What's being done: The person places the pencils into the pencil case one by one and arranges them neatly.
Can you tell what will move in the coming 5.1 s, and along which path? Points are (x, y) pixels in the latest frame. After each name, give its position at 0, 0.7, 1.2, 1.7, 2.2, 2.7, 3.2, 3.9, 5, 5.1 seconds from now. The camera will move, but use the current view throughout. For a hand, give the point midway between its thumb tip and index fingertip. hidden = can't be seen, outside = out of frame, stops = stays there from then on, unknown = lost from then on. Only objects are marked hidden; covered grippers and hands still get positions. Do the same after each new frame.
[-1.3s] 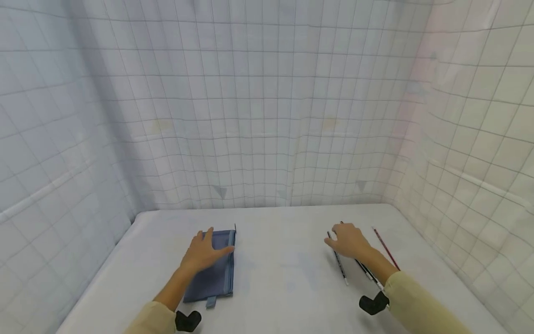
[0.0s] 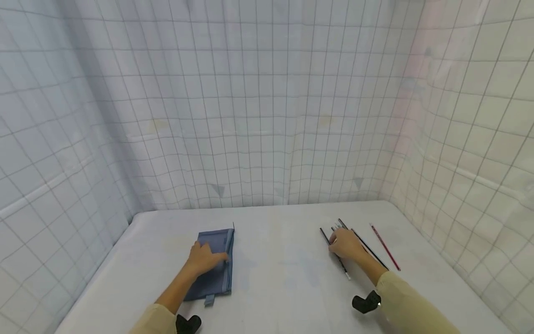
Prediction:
dark pencil with white eraser: (335, 253) (316, 251) (308, 251) (293, 250) (285, 251) (275, 252) (262, 252) (241, 257) (227, 260) (223, 261)
right hand: (321, 245) (304, 240) (295, 240) (281, 240) (272, 240) (264, 241) (250, 242) (231, 247) (218, 246) (218, 245)

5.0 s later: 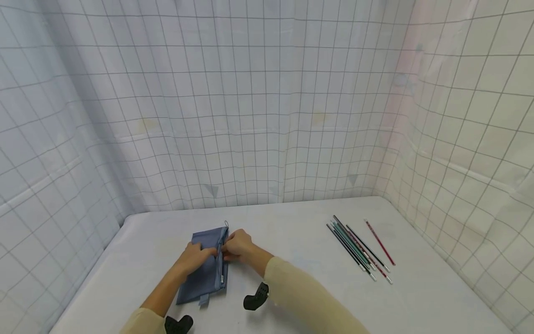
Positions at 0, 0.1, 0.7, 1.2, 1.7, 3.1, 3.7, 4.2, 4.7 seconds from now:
dark pencil with white eraser: (222, 261) (218, 262) (200, 265) stops
right hand: (213, 247) (212, 246) (220, 241) (234, 234) (246, 232) (296, 224) (318, 228) (329, 234) (329, 238)

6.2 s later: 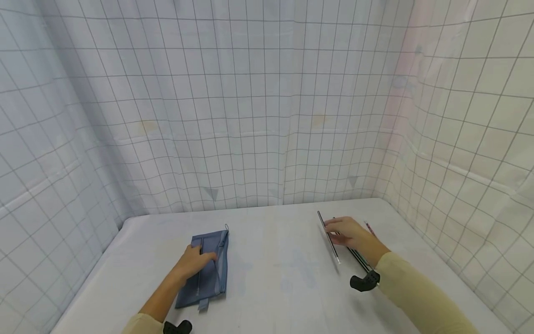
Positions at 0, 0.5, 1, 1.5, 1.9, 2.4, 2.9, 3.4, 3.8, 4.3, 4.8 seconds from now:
dark pencil with white eraser: (329, 238) (313, 238) (295, 240) (274, 245) (261, 248) (244, 256) (230, 261) (225, 261) (216, 263) (212, 266) (212, 266)
right hand: (316, 228) (300, 228) (283, 230) (263, 234) (250, 237) (233, 244) (221, 249) (216, 248) (217, 243) (219, 242) (226, 237)

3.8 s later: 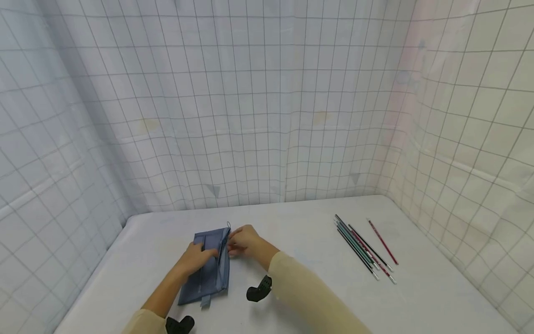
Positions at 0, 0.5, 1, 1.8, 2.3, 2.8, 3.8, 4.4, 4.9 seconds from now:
right hand: (219, 241) (222, 239) (228, 235) (254, 225) (275, 223) (293, 223) (334, 228) (336, 236) (335, 239)

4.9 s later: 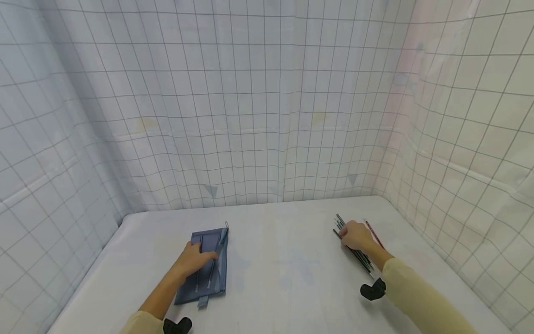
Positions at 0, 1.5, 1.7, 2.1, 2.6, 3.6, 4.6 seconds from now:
dark pencil with white eraser: (354, 254) (329, 239) (321, 240) (303, 243) (282, 245) (242, 253) (225, 258)
right hand: (333, 239) (313, 224) (307, 225) (289, 227) (270, 228) (230, 237) (215, 241)

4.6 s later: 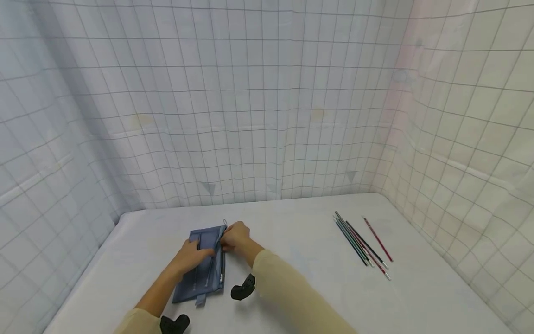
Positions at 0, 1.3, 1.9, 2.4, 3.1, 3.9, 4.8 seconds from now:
dark pencil with white eraser: (223, 256) (209, 260) stops
right hand: (213, 240) (218, 232) (229, 228) (239, 223) (257, 220) (278, 215) (299, 212)

